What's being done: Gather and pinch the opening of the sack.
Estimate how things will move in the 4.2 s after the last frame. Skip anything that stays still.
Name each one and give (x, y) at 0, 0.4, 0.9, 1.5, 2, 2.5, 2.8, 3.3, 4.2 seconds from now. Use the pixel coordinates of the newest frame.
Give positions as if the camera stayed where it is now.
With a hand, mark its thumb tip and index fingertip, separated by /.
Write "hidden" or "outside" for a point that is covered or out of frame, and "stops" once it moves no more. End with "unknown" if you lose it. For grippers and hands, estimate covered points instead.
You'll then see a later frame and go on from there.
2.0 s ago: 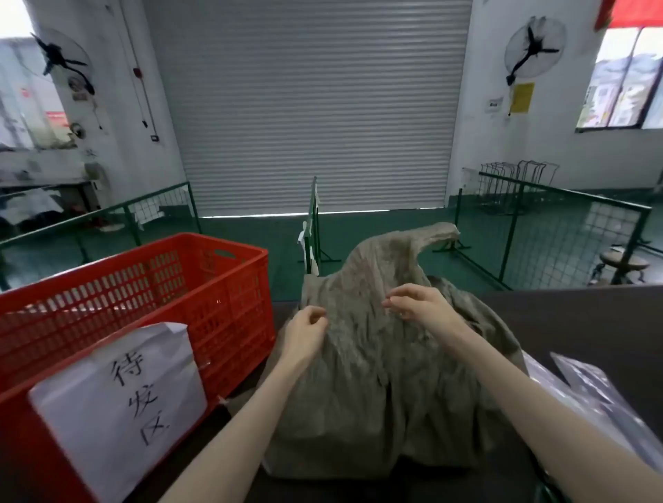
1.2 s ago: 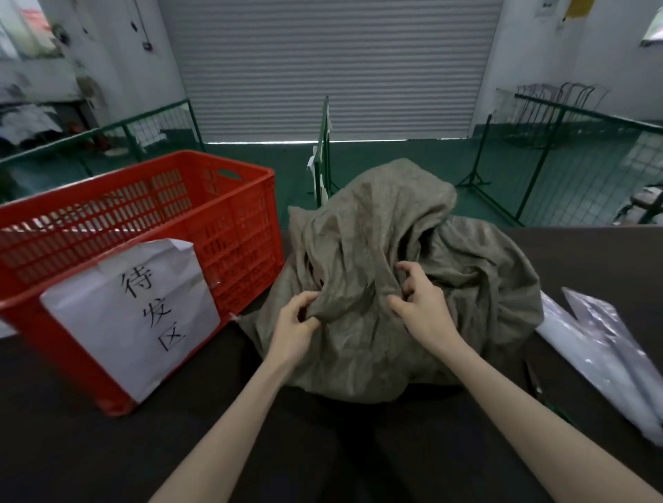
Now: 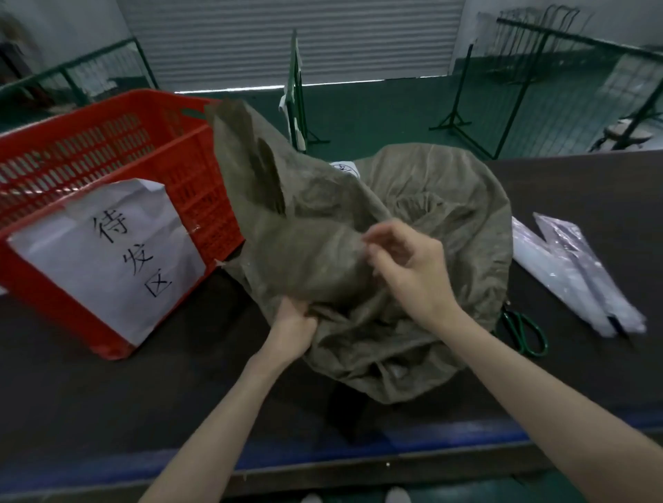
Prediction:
gray-green woven sack: (378, 264) (372, 280) (368, 279) (372, 277) (378, 277) (375, 275) (373, 274) (372, 271) (384, 269)
right hand: (369, 246)/(361, 240) (339, 291)/(325, 248) (359, 334)/(335, 314) (382, 385)/(344, 317) (395, 369)/(375, 329) (357, 342)/(356, 342) (354, 339)/(354, 335) (374, 314)/(388, 302) (347, 326)/(339, 323)

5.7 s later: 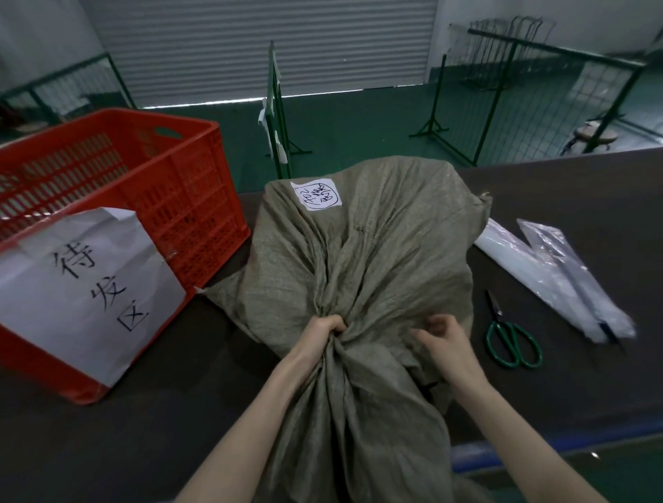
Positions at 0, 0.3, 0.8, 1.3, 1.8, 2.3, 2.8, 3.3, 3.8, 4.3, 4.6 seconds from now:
left hand: (347, 331)/(364, 324) (375, 326)/(368, 315) (365, 343)/(372, 317) (355, 330)/(350, 312) (381, 323)/(376, 315) (369, 337)/(366, 315) (359, 333)/(354, 322) (361, 331)/(352, 316) (372, 335)/(360, 327) (369, 339)/(383, 351) (362, 343)/(360, 328)
right hand: (408, 331)/(423, 321) (386, 327)/(388, 298) (390, 335)/(377, 294) (397, 355)/(394, 349) (388, 324)/(389, 315) (391, 331)/(381, 321) (379, 376)/(383, 360) (395, 370)/(393, 373) (385, 398)/(396, 384) (359, 398)/(383, 402) (356, 435)/(378, 427)

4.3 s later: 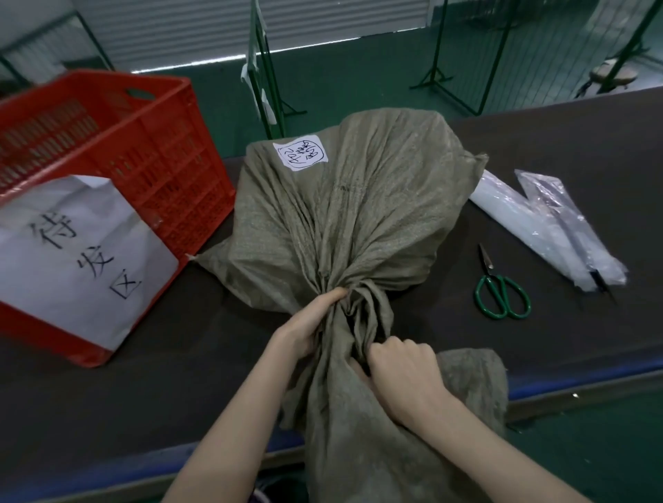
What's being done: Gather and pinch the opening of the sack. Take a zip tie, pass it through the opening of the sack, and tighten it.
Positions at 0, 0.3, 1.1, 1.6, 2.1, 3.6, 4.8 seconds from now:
clear packet of black zip ties: (571, 225) (571, 225) (571, 225) (571, 225) (571, 225) (571, 225) (589, 213)
left hand: (354, 296)/(369, 307) (349, 300)/(347, 286) (347, 280)/(338, 265) (345, 280)/(336, 266) (340, 289)/(339, 271) (364, 287)/(369, 286) (372, 274)/(348, 266)
right hand: (340, 350)/(366, 353) (338, 383)/(361, 376) (365, 348)/(409, 353) (366, 386)/(371, 373) (373, 287)/(385, 281) (367, 322)/(352, 307) (581, 278)/(600, 262)

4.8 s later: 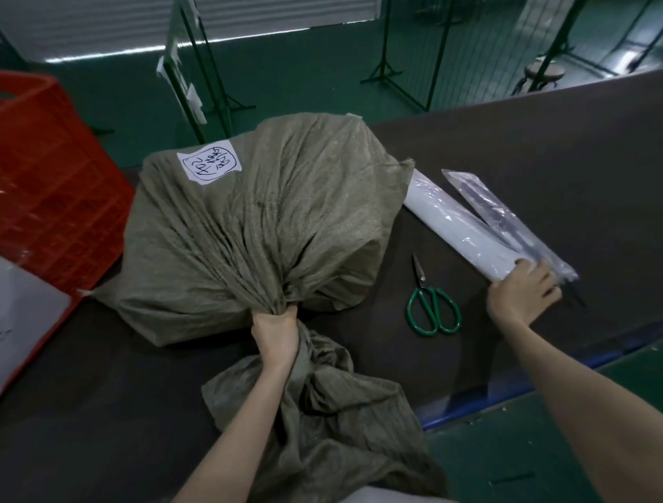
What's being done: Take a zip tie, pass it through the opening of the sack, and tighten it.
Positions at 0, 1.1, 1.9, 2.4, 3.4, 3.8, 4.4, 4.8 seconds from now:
gray-green woven sack: (269, 259) (269, 261) (267, 261) (264, 263) (267, 260) (267, 263) (262, 269) (259, 272)
black zip tie: hidden hidden hidden hidden hidden hidden (392, 334) (351, 372)
clear packet of black zip ties: (508, 223) (512, 224) (501, 215) (458, 226) (459, 229) (460, 231) (456, 236) (456, 236)
left hand: (291, 300)/(267, 291) (290, 301)/(268, 295) (290, 301)/(266, 297) (292, 303)/(272, 291) (299, 306)/(278, 297) (301, 307)/(282, 298) (300, 331)/(300, 321) (292, 334)/(299, 330)
right hand: (505, 287)/(522, 270) (534, 287)/(540, 279) (519, 260)/(510, 250) (450, 279)/(442, 275) (456, 307)/(460, 304) (454, 312)/(457, 310) (341, 283)/(340, 292) (309, 293)/(290, 289)

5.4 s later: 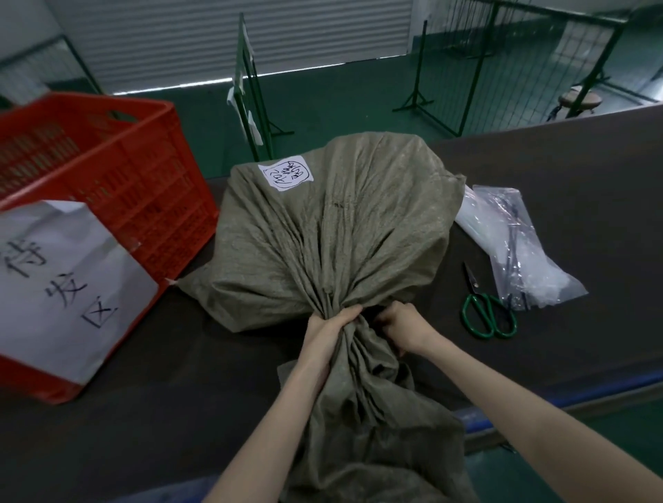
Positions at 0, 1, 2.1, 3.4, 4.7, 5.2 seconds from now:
gray-green woven sack: (337, 264) (333, 268) (337, 246) stops
black zip tie: (373, 320) (280, 328) (333, 228) (341, 215) (336, 227) (347, 232)
left hand: (359, 310)/(351, 305) (263, 327)/(279, 321) (334, 229)/(335, 241) stops
right hand: (389, 327)/(372, 328) (385, 324)/(380, 329) (381, 228)/(378, 224) (347, 207)/(351, 207) (336, 223)/(343, 216) (337, 206)/(348, 223)

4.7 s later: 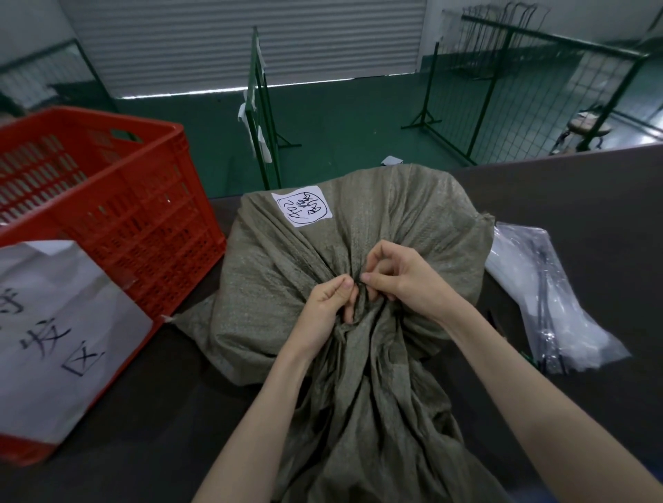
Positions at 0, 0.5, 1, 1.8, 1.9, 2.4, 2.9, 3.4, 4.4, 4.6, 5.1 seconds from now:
black zip tie: (360, 282) (373, 289) (368, 283) (366, 294) (364, 295) (371, 288) (372, 284) (369, 268) (341, 296) (313, 287) (300, 282)
left hand: (351, 278)/(354, 303) (356, 279)/(356, 304) (357, 281)/(358, 290) (355, 297)/(355, 295) (353, 299)/(354, 298) (366, 297)/(361, 297) (364, 306)/(357, 305) (354, 321)/(347, 323) (350, 325)/(343, 330) stops
right hand: (360, 276)/(370, 271) (363, 258)/(375, 279) (363, 262)/(376, 279) (383, 245)/(389, 265) (382, 239)/(385, 270) (364, 261)/(382, 285) (385, 228)/(404, 271) (396, 189)/(417, 246) (358, 218)/(377, 254) (402, 247)/(404, 261) (469, 354)/(473, 361)

